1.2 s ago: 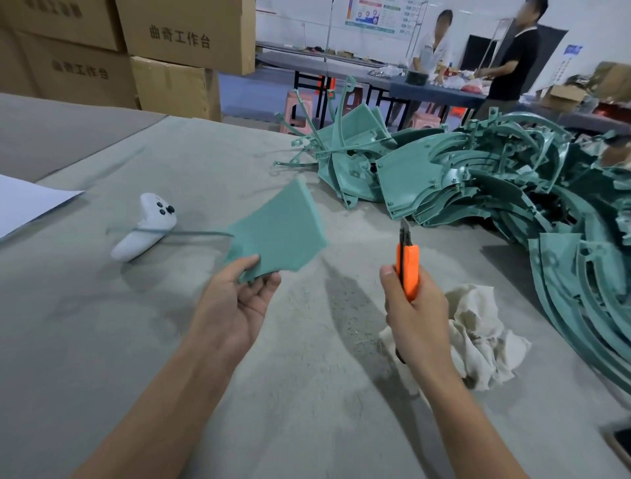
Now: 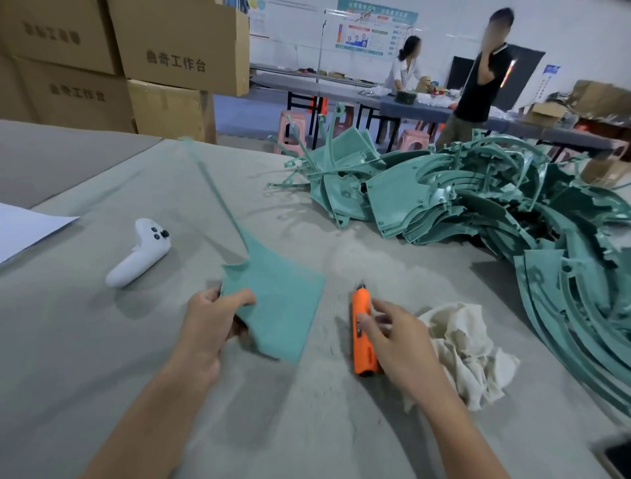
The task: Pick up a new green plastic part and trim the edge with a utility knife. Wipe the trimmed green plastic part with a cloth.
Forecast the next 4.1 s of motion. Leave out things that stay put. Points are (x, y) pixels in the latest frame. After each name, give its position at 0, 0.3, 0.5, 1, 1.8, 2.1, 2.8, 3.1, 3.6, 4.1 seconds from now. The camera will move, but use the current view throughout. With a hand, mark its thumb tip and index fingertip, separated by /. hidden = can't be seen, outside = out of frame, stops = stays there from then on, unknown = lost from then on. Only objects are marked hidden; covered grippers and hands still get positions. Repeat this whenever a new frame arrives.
green plastic part with long thin arm: (273, 299) (278, 309) (300, 330) (305, 348) (309, 351) (311, 347) (280, 315) (297, 352) (274, 314) (244, 272)
orange utility knife: (363, 329) (335, 320) stops
crumpled white cloth: (463, 354) (452, 354) (419, 299) (329, 314) (360, 230) (321, 243) (379, 348) (339, 251) (336, 364) (222, 432)
left hand: (254, 298)/(257, 291) (263, 282)/(267, 279) (292, 301)/(289, 291) (307, 314)/(302, 299) (307, 322)/(310, 305) (302, 315)/(303, 301) (269, 288)/(265, 277) (301, 331)/(298, 306) (260, 286)/(254, 279) (217, 262)/(212, 261)
right hand: (365, 313)/(367, 303) (419, 327)/(418, 321) (436, 263)/(424, 266) (352, 283)/(351, 317) (385, 192)/(366, 174) (342, 238)/(346, 198) (399, 336)/(391, 354) (349, 226)/(334, 229) (347, 336)/(349, 358) (235, 402)/(233, 410)

